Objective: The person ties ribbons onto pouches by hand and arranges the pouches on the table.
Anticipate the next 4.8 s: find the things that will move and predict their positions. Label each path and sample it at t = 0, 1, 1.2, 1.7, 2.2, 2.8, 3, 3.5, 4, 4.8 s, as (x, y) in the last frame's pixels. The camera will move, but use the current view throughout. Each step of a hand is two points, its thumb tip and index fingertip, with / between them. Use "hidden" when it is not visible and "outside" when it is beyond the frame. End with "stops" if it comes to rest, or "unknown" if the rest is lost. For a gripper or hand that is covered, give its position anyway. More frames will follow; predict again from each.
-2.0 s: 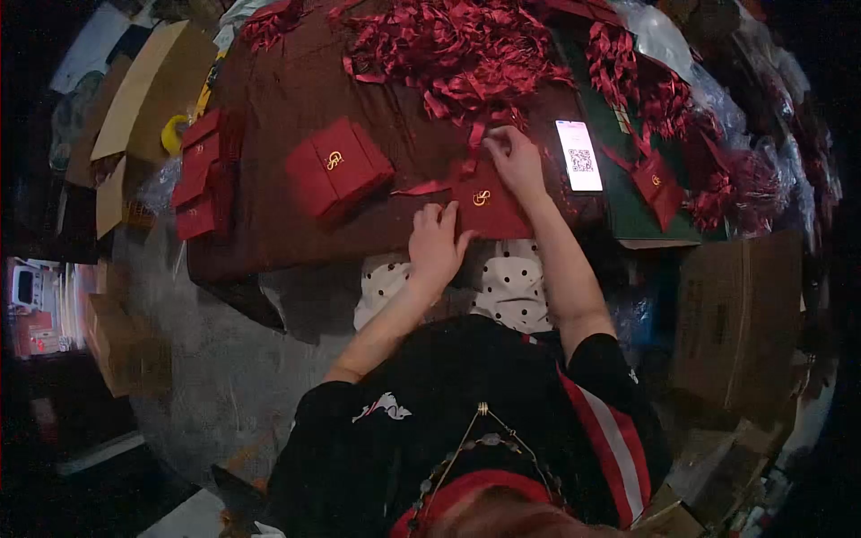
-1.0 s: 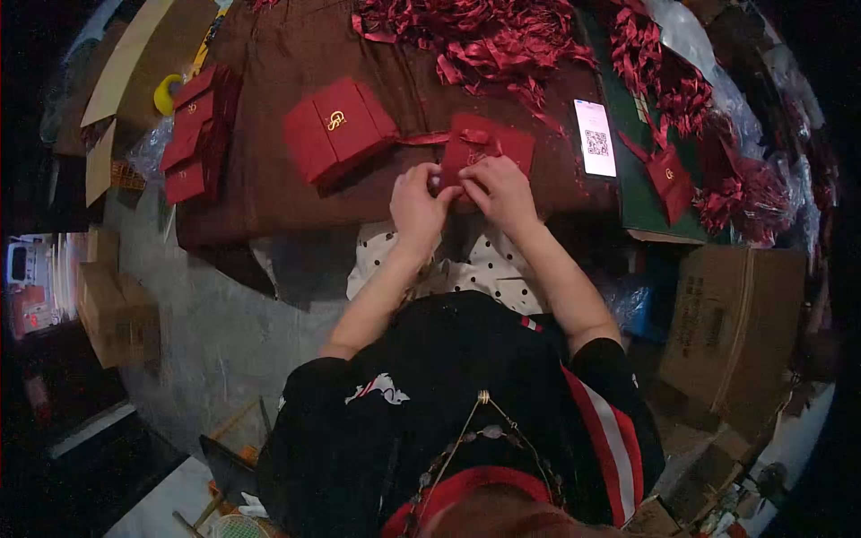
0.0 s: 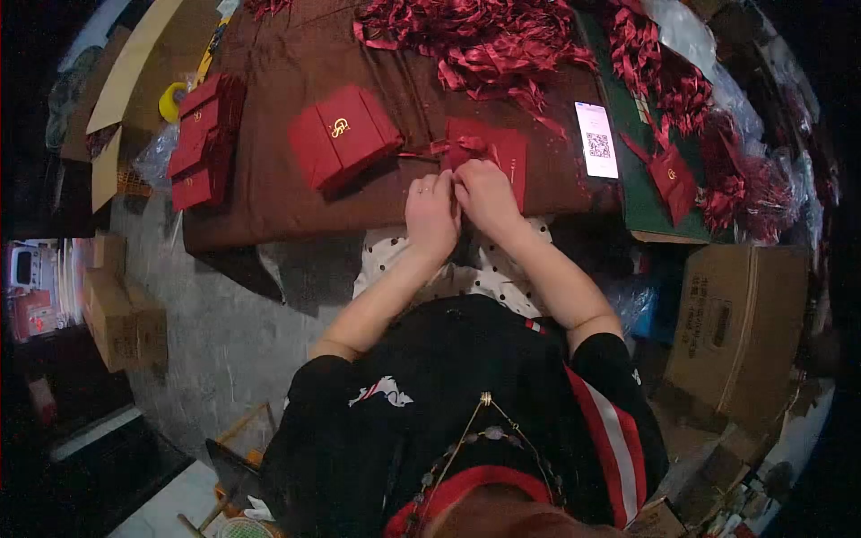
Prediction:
red pouch with gold logo: (487, 164) (501, 169) (495, 174) (496, 188) (475, 190) (469, 191) (468, 191) (467, 196) (479, 196) (490, 194)
red satin ribbon: (461, 145) (469, 167) (467, 170) (427, 165) hidden hidden hidden hidden (424, 130) (424, 130)
red satin ribbon: (549, 124) (549, 124) (549, 124) (539, 118) (515, 119) (467, 139) (468, 139) (477, 137) (476, 132) (471, 138)
left hand: (454, 201)/(449, 172) (388, 204)/(386, 199) (398, 217)/(394, 192) (454, 220)/(472, 205) (453, 147)/(446, 125) (454, 186)/(428, 165) (454, 186)/(429, 165) (445, 180)/(433, 163) (451, 186)/(446, 161) (396, 187)/(397, 182)
right hand: (458, 184)/(460, 175) (488, 191)/(515, 165) (490, 189)/(510, 165) (561, 135)/(550, 127) (531, 165)/(532, 155) (466, 172)/(464, 160) (461, 171)/(461, 162) (457, 169)/(463, 164) (461, 170)/(465, 161) (477, 180)/(493, 149)

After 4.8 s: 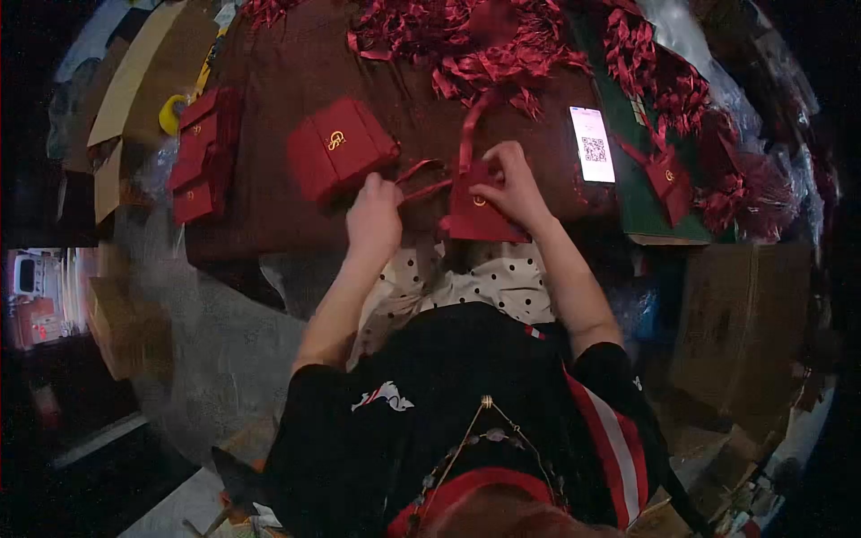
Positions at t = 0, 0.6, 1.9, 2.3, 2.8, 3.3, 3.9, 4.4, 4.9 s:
red pouch with gold logo: (486, 203) (490, 201) (495, 174) (493, 169) (485, 176) (480, 173) (485, 170) (490, 175) (496, 193)
red satin ribbon: (465, 148) (468, 152) (460, 159) (466, 155) (471, 157) (459, 157) (464, 155) (460, 183) (454, 198)
left hand: (393, 198)/(393, 193) (471, 229)/(466, 199) (454, 200)/(445, 183) (452, 201)/(444, 181) (451, 201)/(433, 191) (447, 202)/(439, 184) (438, 196)/(441, 181) (422, 199)/(416, 196) (397, 220)/(389, 207)
right hand: (473, 189)/(488, 157) (462, 115)/(470, 108) (461, 192)/(467, 184) (456, 193)/(463, 186) (460, 191)/(460, 184) (454, 192)/(455, 185) (459, 192)/(465, 182) (476, 208)/(505, 154) (517, 231)/(496, 203)

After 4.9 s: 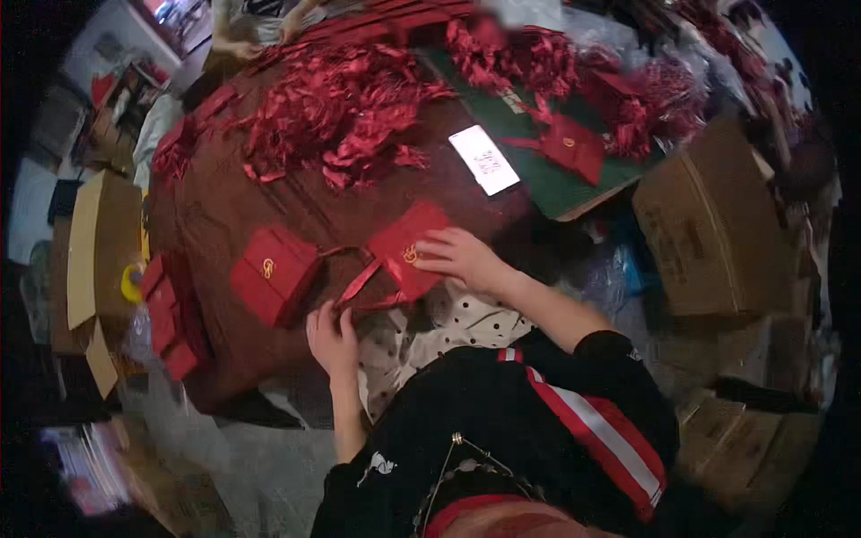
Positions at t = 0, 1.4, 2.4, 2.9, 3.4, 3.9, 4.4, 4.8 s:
red pouch with gold logo: (414, 250) (573, 152) stops
red pouch with gold logo: (273, 270) (266, 270) (368, 259) (376, 243) (387, 251) (382, 259) (386, 261) (393, 253)
red satin ribbon: hidden hidden (431, 240) (442, 221) (427, 206) (396, 215) stops
left hand: (345, 312)/(333, 304) (299, 299)/(272, 276) (349, 290)/(343, 287) (360, 251)/(331, 232) (364, 248)/(342, 248) (361, 263)/(343, 256) (370, 270)/(346, 255) (373, 267)/(353, 247)
right hand: (449, 273)/(417, 260) (338, 186)/(323, 183) (464, 229)/(459, 225) (398, 244)/(399, 235) (384, 236)/(386, 228) (364, 252)/(362, 243) (366, 256)/(364, 247) (367, 249)/(368, 241)

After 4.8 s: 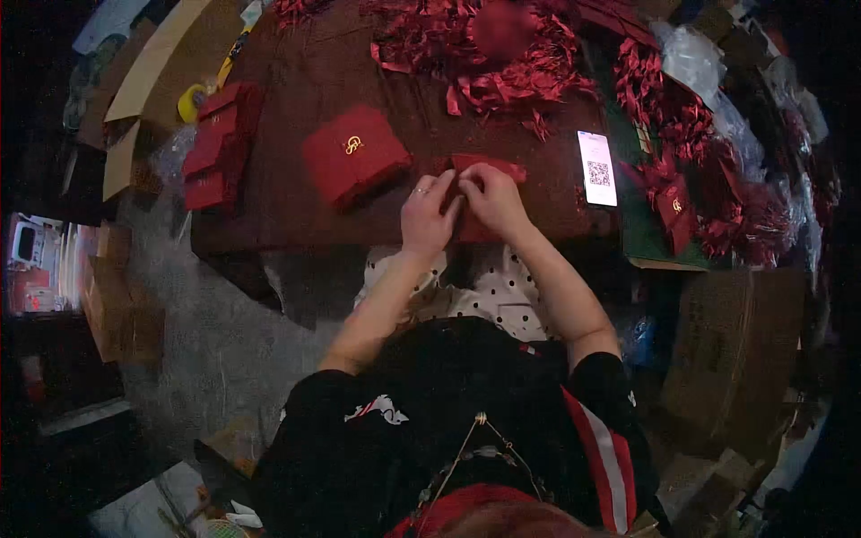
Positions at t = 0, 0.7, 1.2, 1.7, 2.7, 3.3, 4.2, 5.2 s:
red pouch with gold logo: (480, 199) (485, 194) (476, 194) (484, 195) (496, 202) (492, 194) (493, 176) (489, 180)
red satin ribbon: (500, 165) (513, 166) (507, 163) (512, 162) (467, 179) (474, 164) (460, 163) (455, 167)
left hand: (458, 200)/(452, 171) (469, 195)/(461, 166) (459, 195)/(446, 168) (460, 196)/(454, 171) (478, 237)/(477, 207) (465, 217)/(448, 187) (461, 212)/(453, 191) (457, 214)/(447, 191)
right hand: (463, 182)/(466, 175) (474, 177)/(477, 169) (464, 175)/(461, 162) (464, 177)/(476, 167) (500, 184)/(516, 164) (510, 150)/(512, 145) (470, 199)/(473, 196) (463, 205)/(466, 198)

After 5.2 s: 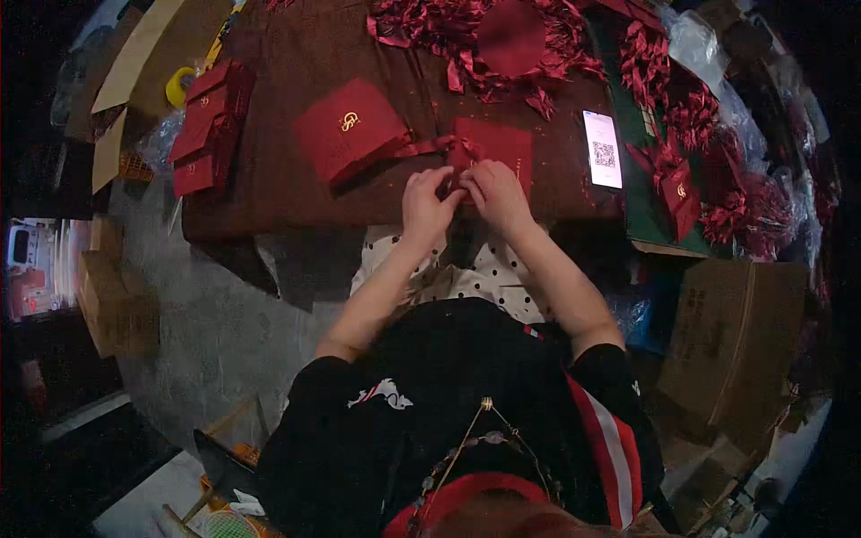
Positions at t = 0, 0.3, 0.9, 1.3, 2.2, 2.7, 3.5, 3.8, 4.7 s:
red pouch with gold logo: (492, 159) (494, 160) (490, 158) (489, 162) (495, 178) (475, 196) (475, 196) (474, 192) (484, 186)
red satin ribbon: (457, 144) (461, 146) (457, 146) (460, 156) (423, 150) hidden hidden hidden hidden
red satin ribbon: hidden hidden hidden hidden (539, 106) (534, 115) (479, 161) (475, 160) (482, 150)
left hand: (459, 193)/(448, 169) (460, 193)/(452, 172) (456, 196)/(455, 173) (449, 186)/(450, 174) (461, 225)/(477, 204) (451, 155)/(447, 149) (461, 187)/(440, 161) (463, 186)/(445, 162) (468, 187)/(453, 156)
right hand: (466, 184)/(469, 177) (465, 185)/(467, 180) (465, 182)/(469, 167) (473, 189)/(486, 157) (554, 107)/(540, 94) (551, 116)/(549, 105) (477, 174)/(480, 163) (471, 170)/(475, 162) (472, 165)/(476, 160)

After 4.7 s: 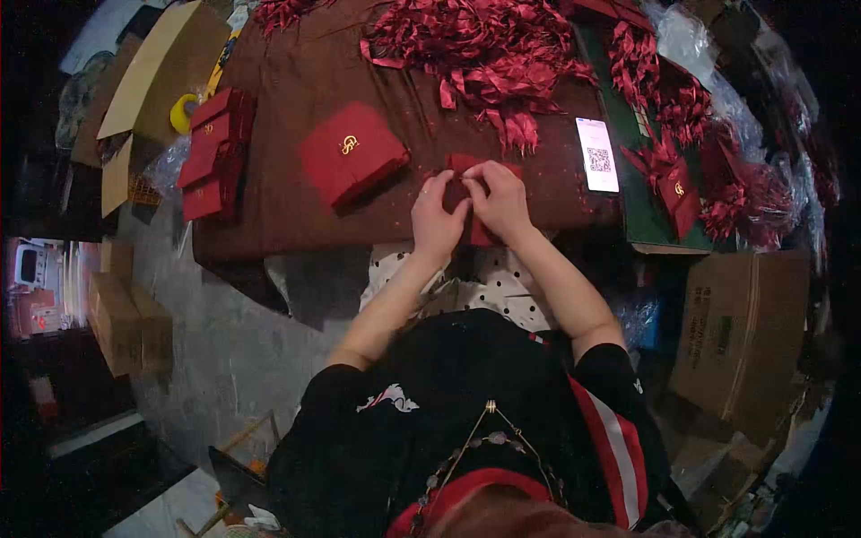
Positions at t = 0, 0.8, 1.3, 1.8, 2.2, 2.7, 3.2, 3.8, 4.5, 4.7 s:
red pouch with gold logo: (482, 200) (487, 195) (490, 202) (491, 196) (491, 184) (501, 178) (503, 176) (502, 173) (498, 176) (498, 183)
red satin ribbon: (478, 165) (476, 162) (477, 170) (474, 171) (453, 153) (486, 156) (493, 154) (481, 150) (477, 155) (480, 157)
left hand: (467, 202)/(450, 173) (472, 201)/(455, 171) (464, 187)/(464, 174) (455, 168)/(456, 162) (423, 160)/(414, 143) (476, 206)/(454, 176) (476, 207)/(456, 182) (473, 208)/(456, 186) (468, 204)/(458, 185) (454, 203)/(451, 186)
right hand: (469, 180)/(472, 175) (472, 178)/(474, 174) (481, 178)/(487, 166) (490, 189)/(492, 163) (489, 179)/(492, 150) (544, 224)/(523, 217) (502, 200)/(503, 187) (478, 195)/(481, 188) (472, 194)/(474, 191) (474, 200)/(471, 193)

